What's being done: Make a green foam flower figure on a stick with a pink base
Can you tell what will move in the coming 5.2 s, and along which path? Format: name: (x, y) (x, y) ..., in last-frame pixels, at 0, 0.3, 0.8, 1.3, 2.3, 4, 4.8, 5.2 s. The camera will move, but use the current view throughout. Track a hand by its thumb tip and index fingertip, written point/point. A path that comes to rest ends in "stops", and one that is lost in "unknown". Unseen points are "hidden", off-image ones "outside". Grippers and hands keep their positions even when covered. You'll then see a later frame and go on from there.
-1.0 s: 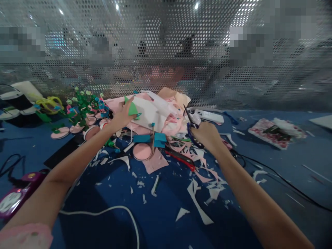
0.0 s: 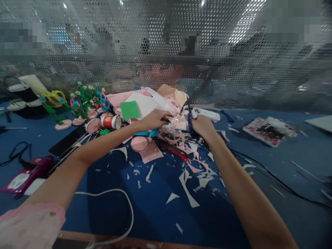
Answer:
green foam strip: (164, 117) (157, 106) (154, 102) (167, 113) (164, 100) (159, 104) (180, 109) (147, 115)
blue-handled scissors: (190, 119) (179, 127) (170, 127) stops
left hand: (165, 123)/(172, 117) (160, 108)/(161, 98) (153, 108)/(155, 94) (141, 97)/(142, 87) (150, 120)/(149, 118) (156, 112)/(155, 115) (156, 106)/(149, 89) (154, 106)/(155, 106)
right hand: (187, 118)/(189, 124) (177, 126)/(183, 126) (162, 99)/(162, 111) (158, 102)/(158, 105) (180, 81)/(177, 88) (165, 88)/(156, 96) (167, 87)/(164, 94) (152, 98)/(153, 104)

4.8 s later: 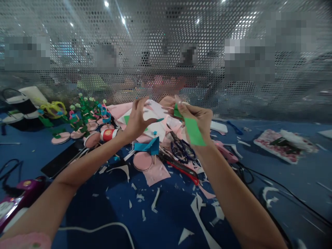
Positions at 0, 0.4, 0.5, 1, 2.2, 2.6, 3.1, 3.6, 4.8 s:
green foam strip: (192, 129) (153, 133) (152, 132) (170, 116) (160, 108) (162, 117) (163, 126) (154, 134) (150, 123)
left hand: (161, 121)/(153, 103) (160, 124)/(161, 123) (158, 123)/(158, 123) (155, 124)/(159, 121) (145, 104)/(143, 99) (145, 113)/(143, 109) (158, 120)/(159, 116) (160, 116)/(164, 109) (159, 118)/(151, 111)
right hand: (175, 103)/(172, 110) (157, 114)/(159, 121) (165, 108)/(165, 112) (173, 105)/(171, 110) (173, 109)/(174, 118) (172, 112)/(175, 124) (170, 117)/(168, 114) (160, 131)/(152, 122) (214, 147)/(227, 145)

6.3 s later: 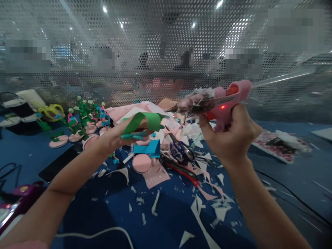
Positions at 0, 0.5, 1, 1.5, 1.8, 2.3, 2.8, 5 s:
green foam strip: (142, 121) (142, 120) (141, 119) (139, 119) (138, 118) (136, 117) (139, 119) (138, 121)
pink hot glue gun: (219, 102) (214, 106) (213, 106) (213, 106) (214, 106) (215, 107) (218, 110) (216, 152)
wooden stick with blue foam flower: (154, 145) (154, 145) (154, 145) (154, 145) (154, 145) (154, 145) (154, 145) (162, 126)
left hand: (154, 119)/(157, 120) (148, 123)/(152, 122) (147, 124)/(150, 122) (146, 123)/(150, 119) (150, 120)/(146, 120) (144, 115)/(148, 116) (149, 120)/(155, 110) (150, 124)/(155, 115)
right hand: (200, 114)/(213, 118) (202, 116)/(215, 108) (202, 117)/(211, 109) (204, 118)/(211, 113) (204, 117)/(212, 112) (208, 116)/(214, 113) (214, 121)/(220, 122) (158, 126)/(160, 133)

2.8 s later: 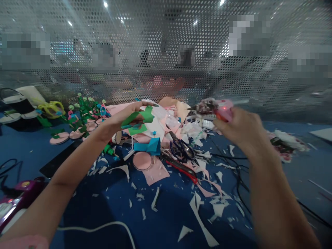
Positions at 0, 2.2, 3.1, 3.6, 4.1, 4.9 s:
green foam strip: (140, 117) (139, 119) (133, 114) (134, 116) stops
pink hot glue gun: (219, 109) (217, 149) stops
wooden stick with blue foam flower: (154, 142) (161, 124) (155, 111) (152, 111) (145, 106) (140, 109)
left hand: (150, 118)/(157, 108) (151, 122)/(156, 113) (145, 113)/(152, 103) (146, 118)/(156, 104) (147, 114)/(155, 107) (148, 116)/(154, 110)
right hand: (215, 119)/(221, 120) (159, 124)/(161, 131) (163, 117)/(163, 116) (160, 117)/(161, 119) (161, 114)/(160, 114) (160, 117)/(159, 115)

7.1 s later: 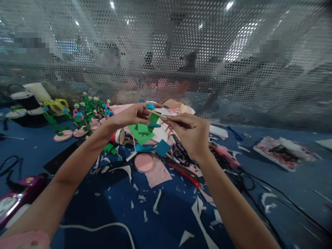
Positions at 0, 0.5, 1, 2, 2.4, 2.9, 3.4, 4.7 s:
green foam strip: (147, 125) (152, 123) (152, 123) (151, 125) (151, 125) (152, 122) (145, 118) (145, 125)
left hand: (154, 129)/(165, 111) (159, 120)/(159, 95) (159, 122)/(158, 91) (158, 126)/(160, 93) (158, 126)/(161, 90) (157, 123)/(161, 91) (157, 129)/(164, 96) (160, 119)/(159, 95)
right hand: (166, 120)/(163, 118) (173, 117)/(168, 114) (173, 118)/(169, 116) (172, 120)/(169, 120) (172, 119)/(169, 118) (172, 118)/(169, 116) (173, 118)/(167, 120) (166, 121)/(165, 118)

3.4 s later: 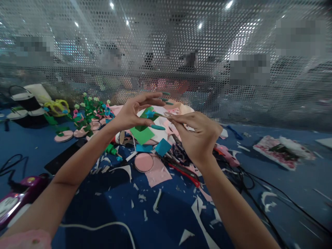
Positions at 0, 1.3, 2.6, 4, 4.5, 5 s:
green foam strip: (145, 118) (144, 125) (146, 121) (145, 117) (151, 110) (144, 108)
wooden stick with blue foam flower: (158, 116) (158, 111) (158, 110) (159, 108) (160, 120) (161, 114)
left hand: (156, 129)/(163, 96) (159, 119)/(159, 95) (157, 117)/(155, 96) (147, 106)/(150, 94) (154, 106)/(155, 97) (156, 116)/(157, 97)
right hand: (172, 117)/(166, 119) (165, 121)/(164, 118) (163, 121)/(164, 120) (163, 120)/(164, 119) (158, 123)/(162, 122) (161, 122)/(163, 120)

